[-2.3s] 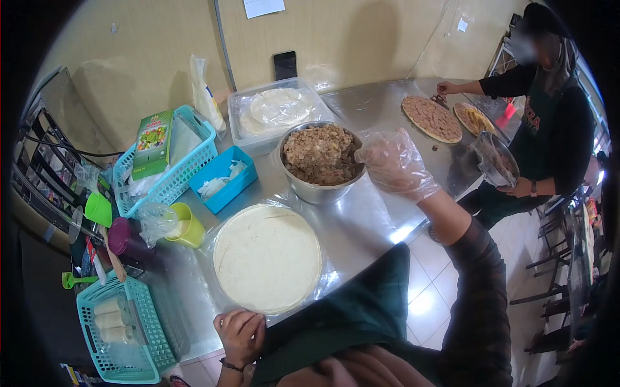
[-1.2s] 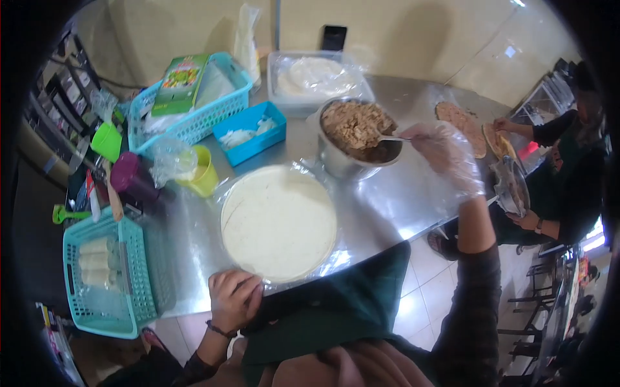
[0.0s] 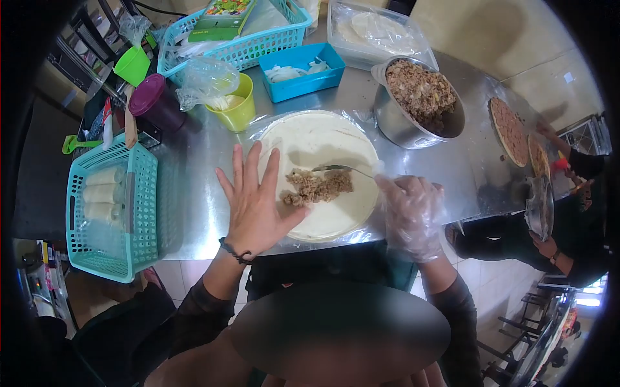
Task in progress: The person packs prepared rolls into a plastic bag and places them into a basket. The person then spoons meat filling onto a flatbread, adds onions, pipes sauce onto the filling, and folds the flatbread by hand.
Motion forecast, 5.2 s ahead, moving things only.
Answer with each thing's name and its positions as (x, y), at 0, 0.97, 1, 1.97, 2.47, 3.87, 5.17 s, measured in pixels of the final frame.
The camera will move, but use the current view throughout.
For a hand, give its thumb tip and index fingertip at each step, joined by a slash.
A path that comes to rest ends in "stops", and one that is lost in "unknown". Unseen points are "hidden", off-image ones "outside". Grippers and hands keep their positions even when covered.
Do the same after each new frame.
metal spoon: (345, 168) (436, 121) (437, 123) (365, 160) (338, 178) (448, 116) (448, 116)
portion of meat filling: (317, 187) (317, 187) (317, 187) (317, 187) (318, 190) (309, 189) (286, 191)
left hand: (296, 209)/(275, 151) (291, 212)/(281, 160) (291, 212)/(281, 160) (292, 215)/(283, 170) (295, 213)/(283, 173) (261, 181)/(253, 158) (273, 204)/(269, 191)
right hand: (394, 200)/(379, 181) (468, 126)/(462, 122) (470, 126)/(463, 123) (408, 172)/(407, 152) (402, 199)/(390, 173) (320, 201)/(314, 169) (305, 197)/(296, 189)

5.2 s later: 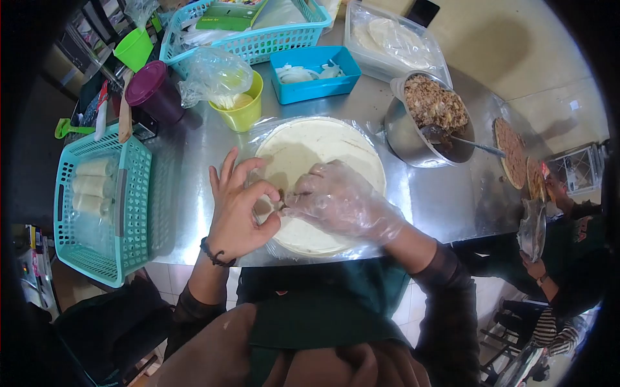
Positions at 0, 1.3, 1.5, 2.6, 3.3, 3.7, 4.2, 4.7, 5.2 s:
portion of meat filling: (289, 201) (307, 201) (300, 202) (325, 198) (314, 200) (314, 201) (326, 200) stops
white onion slices: hidden hidden hidden hidden hidden hidden hidden (304, 39) (309, 195)
left hand: (274, 214)/(271, 201) (271, 210)/(269, 206) (273, 210)/(272, 208) (267, 197)/(267, 188) (265, 194)/(268, 189) (265, 198)/(266, 190) (262, 204)/(262, 195) (264, 203)/(262, 194) (295, 200)/(295, 190)
right hand: (309, 211)/(301, 203) (344, 209)/(339, 196) (325, 208)/(325, 194) (451, 97)/(452, 92) (348, 197)/(342, 187) (350, 192)/(351, 183) (310, 67)/(313, 64) (325, 50)/(326, 51) (320, 195)/(316, 187)

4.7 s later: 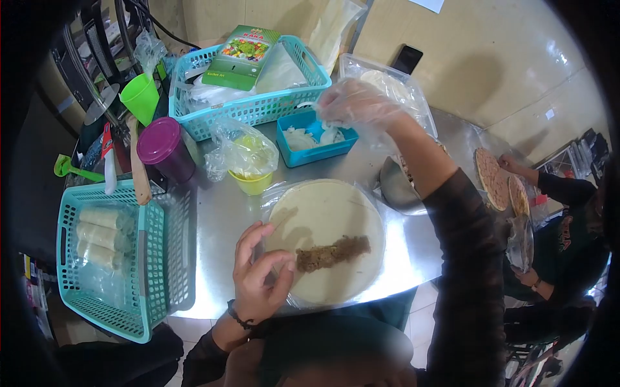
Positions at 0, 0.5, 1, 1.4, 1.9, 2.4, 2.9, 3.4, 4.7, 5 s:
white onion slices: (310, 105) (326, 254) (325, 253) (329, 256) stops
white onion slices: hidden hidden hidden hidden hidden hidden hidden (310, 130) (358, 249) (358, 249)
left hand: (288, 264)/(288, 257) (316, 260)/(316, 251) (312, 257)/(313, 253) (309, 257)/(310, 250) (302, 263)/(303, 255) (305, 261)/(307, 255) (306, 262)/(307, 255) (305, 261)/(307, 253) (242, 185)/(221, 167) (250, 145)/(236, 129)
right hand: (331, 118)/(330, 117) (337, 254)/(331, 246) (335, 250)/(332, 243) (354, 159)/(353, 155) (308, 137)/(305, 130) (308, 138)/(306, 132) (306, 140)/(305, 133) (315, 131)/(312, 122) (348, 212)/(358, 211) (278, 186)/(277, 179)

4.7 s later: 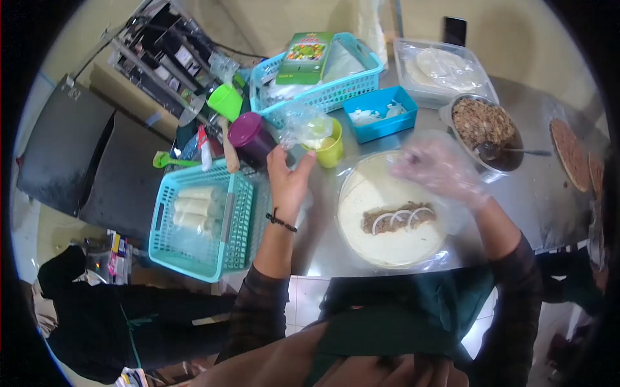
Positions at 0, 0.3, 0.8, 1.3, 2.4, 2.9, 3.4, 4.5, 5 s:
piping bag of white sauce: (306, 128) (312, 126) (316, 66) (420, 133) (413, 168) (427, 157) (429, 155) (432, 165) (453, 165)
left hand: (311, 155)/(295, 143) (317, 124)/(306, 114) (311, 20)/(326, 16) outside (445, 73)/(442, 116) (441, 65)/(443, 107) (430, 65)/(439, 106) (431, 96)/(446, 124) (462, 110)/(470, 131)
right hand: (397, 169)/(409, 169) (339, 153)/(341, 149) (310, 79)/(326, 53) (401, 88)/(381, 113) (363, 197)/(374, 181) (400, 181)/(409, 153) (409, 165)/(415, 151) (415, 175)/(424, 156) (430, 174)/(437, 150)

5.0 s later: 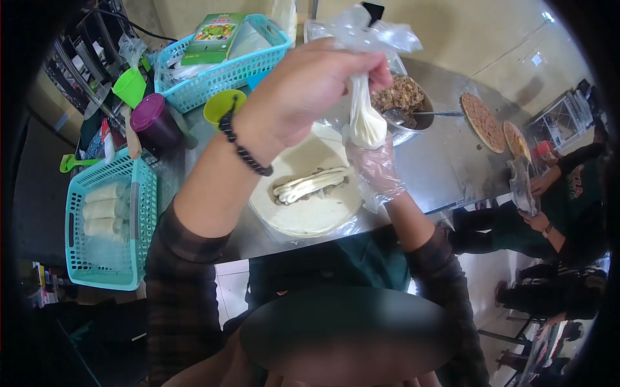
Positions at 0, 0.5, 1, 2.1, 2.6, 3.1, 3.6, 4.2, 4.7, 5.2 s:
piping bag of white sauce: (366, 114) (277, 42) (209, 99) (200, 108) stops
left hand: (377, 56)/(385, 77) outside (201, 67)/(209, 70) (314, 237)/(317, 226) (319, 234)/(322, 224) (320, 234)/(321, 228) (303, 246)/(310, 235) (310, 254)/(312, 237) (311, 254)/(311, 233) (318, 258)/(314, 239)
right hand: (339, 135)/(345, 114) (341, 113)/(347, 58) (354, 210)/(357, 206) (370, 193)/(374, 191) (370, 194)/(369, 192) (369, 195)/(363, 193) (348, 223)/(345, 214) (339, 235)/(335, 225) (333, 231)/(327, 218) (334, 218)/(326, 203)

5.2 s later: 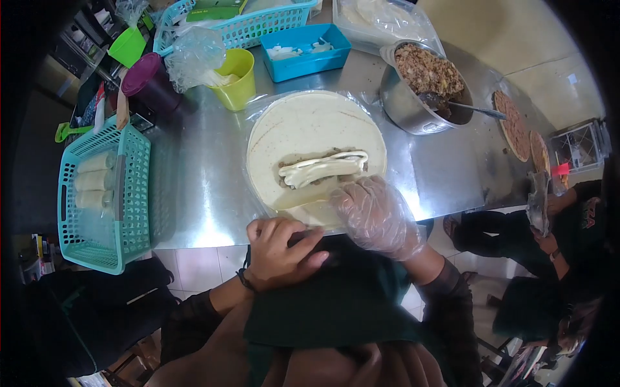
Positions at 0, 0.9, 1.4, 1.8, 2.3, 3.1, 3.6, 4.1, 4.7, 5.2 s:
round flatbread: (317, 157) (320, 139) (309, 134) (308, 131) (309, 141) (294, 144) (296, 148) (324, 145) (318, 143) (320, 133)
left hand: (323, 254)/(321, 233) (287, 148)/(284, 140) (285, 130)/(291, 127) (304, 156)/(304, 131) (301, 176)/(306, 146) (283, 185)/(295, 159) (278, 182)/(296, 156) (311, 180)/(318, 141) (356, 170)/(363, 141) (347, 149)/(360, 131)
right hand: (346, 212)/(340, 194) (358, 131)/(359, 121) (335, 117)/(341, 112) (313, 164)/(318, 135) (324, 170)/(325, 147) (306, 162)/(311, 154) (307, 169)/(314, 164) (393, 152)/(390, 142) (380, 143)/(382, 140) (359, 157)/(355, 144)

